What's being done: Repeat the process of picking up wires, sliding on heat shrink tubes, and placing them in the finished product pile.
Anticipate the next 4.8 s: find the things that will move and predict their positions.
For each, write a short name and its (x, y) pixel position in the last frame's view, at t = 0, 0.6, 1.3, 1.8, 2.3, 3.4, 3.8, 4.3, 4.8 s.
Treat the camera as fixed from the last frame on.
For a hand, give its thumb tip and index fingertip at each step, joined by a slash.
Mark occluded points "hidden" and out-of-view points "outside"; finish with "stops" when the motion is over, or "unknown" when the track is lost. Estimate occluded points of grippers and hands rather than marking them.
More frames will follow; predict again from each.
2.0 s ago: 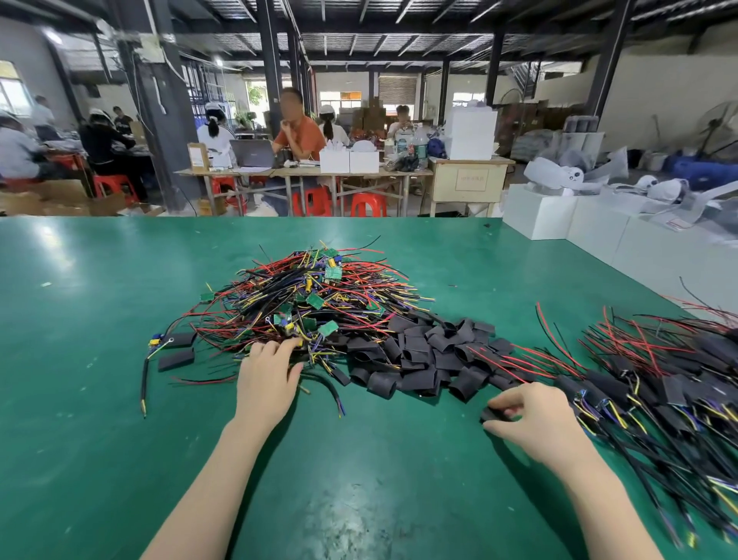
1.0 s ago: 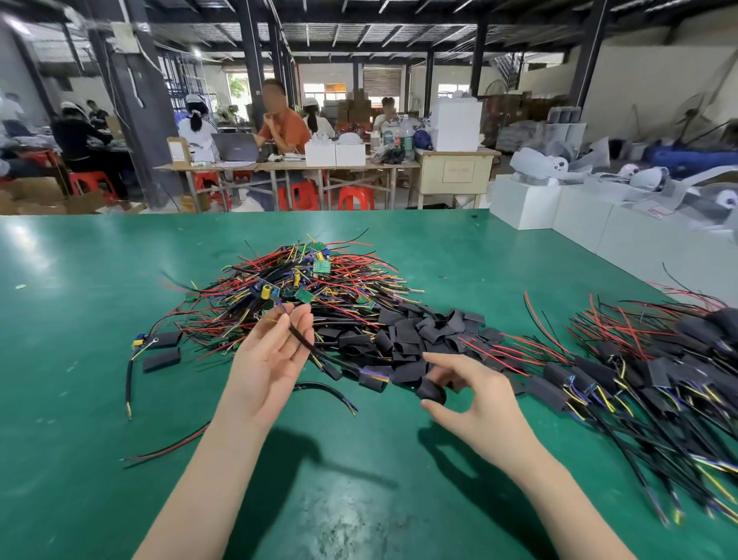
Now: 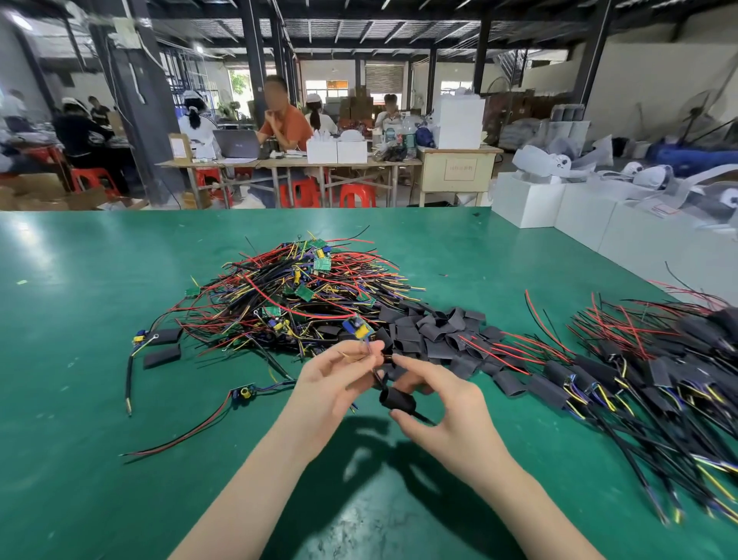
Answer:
wire harness with circuit board: (359, 330) (367, 390) (377, 396) (380, 394) (383, 395) (391, 395) (392, 398) (391, 384) (397, 395)
black heat shrink tube: (398, 401) (418, 388) (409, 403) (404, 403) (402, 404) (402, 400) (402, 402) (398, 383) (399, 395)
left hand: (373, 361)/(374, 352) (374, 380)/(369, 371) (379, 393)/(382, 388) (381, 405)/(385, 388) (380, 404)/(387, 383) (378, 402)/(377, 393) (371, 399)/(376, 390) (374, 394)/(373, 376) (377, 399)/(377, 390)
right hand: (393, 411)/(388, 353) (412, 399)/(407, 346) (406, 413)/(394, 356) (398, 415)/(391, 385) (397, 415)/(390, 386) (397, 414)/(388, 381) (396, 417)/(387, 383) (396, 406)/(404, 365) (401, 394)/(402, 393)

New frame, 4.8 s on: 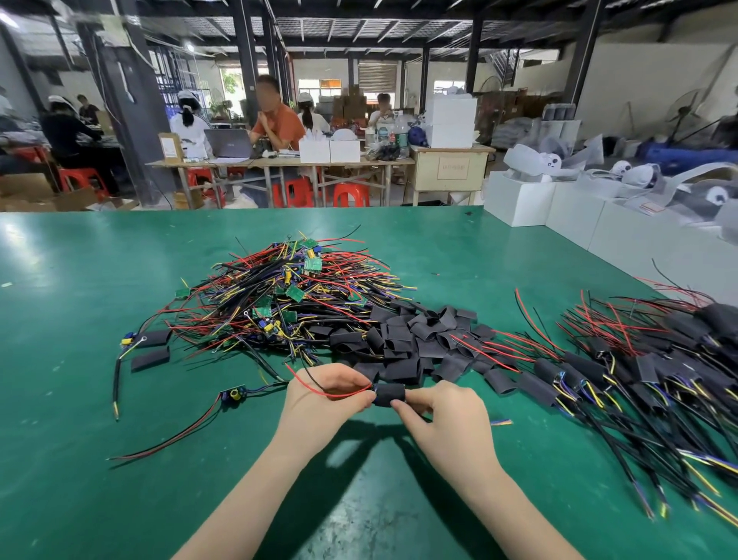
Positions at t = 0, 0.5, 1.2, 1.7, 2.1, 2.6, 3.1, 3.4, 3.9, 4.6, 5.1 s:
wire harness with circuit board: (387, 395) (387, 389) (531, 331) hidden hidden hidden hidden hidden hidden hidden hidden
black heat shrink tube: (390, 395) (388, 389) (530, 331) hidden hidden hidden hidden hidden hidden hidden hidden
wire harness with circuit board: (232, 396) (232, 396) (232, 396) (268, 402) (289, 399) (290, 402) (290, 398) (297, 401) (298, 393) (347, 413) (349, 412)
black heat shrink tube: (452, 367) (452, 367) (452, 367) (452, 367) (445, 396) (447, 409) (446, 389) (438, 395) (429, 397) (399, 414) (397, 423)
left hand: (367, 399)/(367, 390) (368, 393)/(368, 387) (283, 367)/(292, 345) (277, 400)/(290, 399) (304, 390)/(323, 395) (317, 382)/(320, 401) (323, 376)/(318, 398) (328, 384)/(325, 404) (317, 390)/(315, 409) (372, 420)/(369, 433) (345, 420)/(353, 406)
right hand: (391, 394)/(393, 392) (397, 388)/(399, 391) (539, 332)/(545, 337) (468, 378)/(462, 355) (440, 399)/(436, 384) (432, 414)/(438, 400) (438, 398)/(437, 383) (428, 401)/(426, 384) (418, 407)/(413, 380) (390, 429)/(385, 405) (393, 430)/(391, 404)

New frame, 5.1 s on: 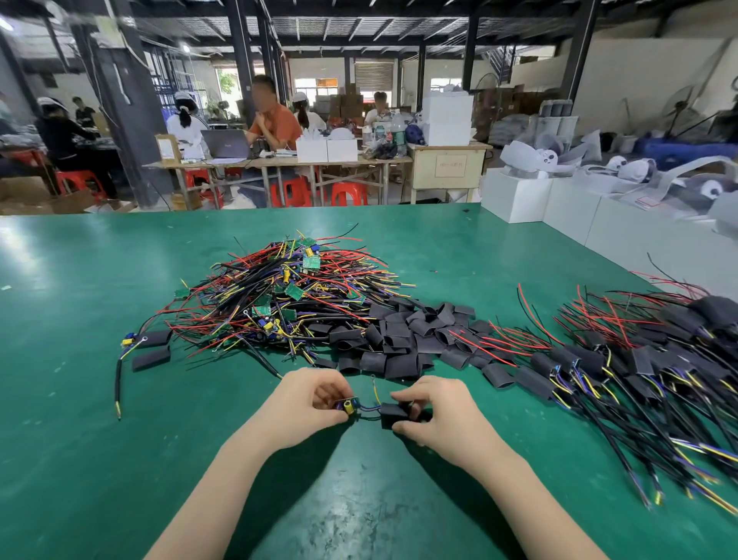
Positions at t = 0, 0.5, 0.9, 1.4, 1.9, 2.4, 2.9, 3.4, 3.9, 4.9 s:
wire harness with circuit board: (348, 406) (360, 400) (368, 391) (366, 396) (370, 394) (369, 395) (370, 391) (371, 393) (372, 392) (386, 401)
black heat shrink tube: (394, 416) (396, 415) (395, 397) (392, 400) (394, 398) (394, 401) (395, 395) (393, 405) stops
left hand: (344, 416)/(352, 402) (358, 409)/(371, 394) (363, 399)/(374, 365) (363, 405)/(378, 385) (367, 401)/(375, 384) (368, 401)/(369, 381) (366, 393)/(377, 379) (368, 397)/(379, 383) (367, 398)/(367, 388) (368, 407)/(365, 395)
right hand: (391, 424)/(390, 399) (392, 427)/(393, 406) (400, 412)/(389, 392) (395, 416)/(386, 393) (398, 413)/(388, 393) (398, 416)/(388, 393) (399, 408)/(388, 388) (393, 421)/(389, 399) (390, 412)/(382, 385) (387, 415)/(378, 392)

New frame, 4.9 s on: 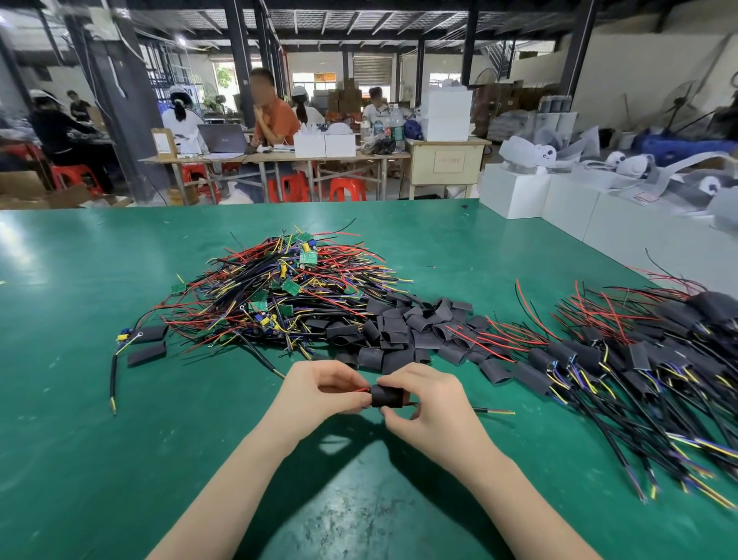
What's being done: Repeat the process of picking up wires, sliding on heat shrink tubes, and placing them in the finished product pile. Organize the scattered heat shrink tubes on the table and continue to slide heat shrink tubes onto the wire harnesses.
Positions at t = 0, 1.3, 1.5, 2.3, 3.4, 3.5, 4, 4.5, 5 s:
wire harness with circuit board: (383, 396) (547, 349) (546, 340) stops
black heat shrink tube: (387, 396) (525, 346) (546, 339) stops
wire harness with circuit board: hidden hidden hidden (275, 377) (311, 376) (305, 371) (312, 374) (312, 389) (323, 380)
black heat shrink tube: hidden hidden hidden (416, 370) (414, 369) (418, 366) (410, 375) (401, 391) (393, 397)
left hand: (365, 402)/(361, 390) (281, 356)/(291, 318) (291, 364)/(296, 325) (275, 379)/(296, 366) (333, 376)/(343, 374) (330, 371)/(339, 368) (336, 374)/(346, 372) (320, 391)/(330, 377) (336, 384)/(343, 356)
right hand: (384, 411)/(375, 387) (519, 356)/(534, 327) (411, 380)/(408, 346) (413, 388)/(421, 372) (424, 389)/(416, 366) (428, 386)/(421, 364) (421, 391)/(411, 370) (414, 410)/(403, 392) (403, 411)/(393, 395)

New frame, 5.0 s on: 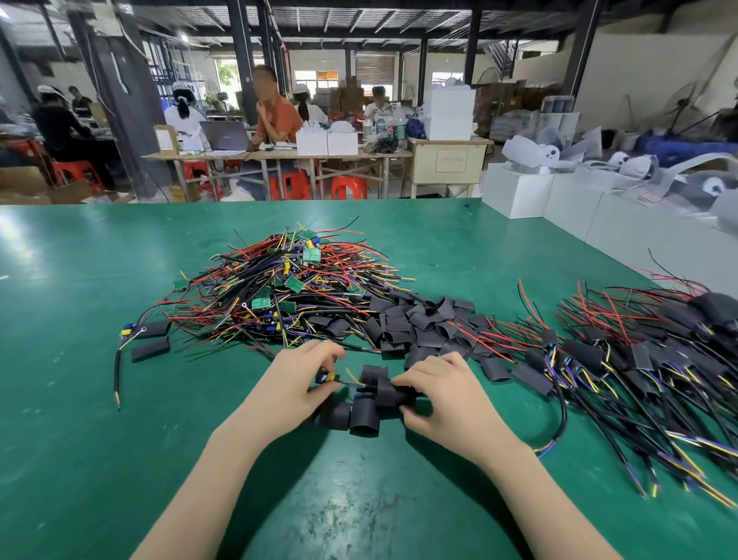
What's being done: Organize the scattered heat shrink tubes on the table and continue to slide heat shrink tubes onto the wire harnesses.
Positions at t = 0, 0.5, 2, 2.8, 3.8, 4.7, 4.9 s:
wire harness with circuit board: (326, 376) (359, 379) (370, 377) (379, 382) (507, 330) (584, 353) (584, 353)
black heat shrink tube: (395, 394) (393, 388) (392, 384) (391, 391) (509, 331) (584, 353) (584, 353)
black heat shrink tube: (374, 375) (374, 375) (374, 375) (374, 375) (374, 375) (397, 391) (398, 391)
flat black heat shrink tube: (387, 389) (387, 389) (387, 389) (387, 389) (387, 389) (408, 398) (408, 398)
left hand: (339, 381)/(346, 352) (358, 388)/(368, 351) (361, 381)/(359, 375) (368, 383)/(364, 376) (316, 364)/(310, 361) (285, 356)/(288, 356) (297, 348)/(287, 356)
right hand: (406, 408)/(396, 392) (399, 403)/(389, 381) (382, 404)/(383, 370) (379, 408)/(383, 382) (501, 340)/(514, 313) (394, 396)/(383, 378) (397, 396)/(385, 379)

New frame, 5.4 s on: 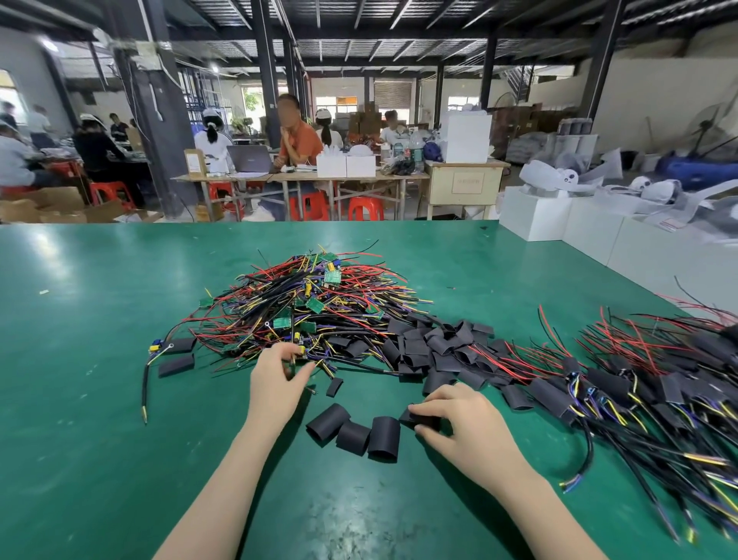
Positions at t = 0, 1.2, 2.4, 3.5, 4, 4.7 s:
black heat shrink tube: (416, 417) (419, 418) (420, 424) (419, 421) (437, 410) (418, 390)
wire harness with circuit board: hidden hidden (352, 344) (355, 345) (347, 333) (282, 284)
bunch of wire harnesses: (331, 283) (332, 313) (321, 363) (308, 363) stops
left hand: (309, 362)/(302, 351) (337, 296)/(321, 293) (299, 384)/(305, 370) (362, 352)/(351, 339) (347, 332)/(338, 326) (286, 288)/(294, 276)
right hand: (413, 422)/(403, 403) (417, 424)/(410, 403) (418, 429)/(410, 412) (417, 430)/(424, 416) (429, 421)/(424, 405) (420, 407)/(418, 391)

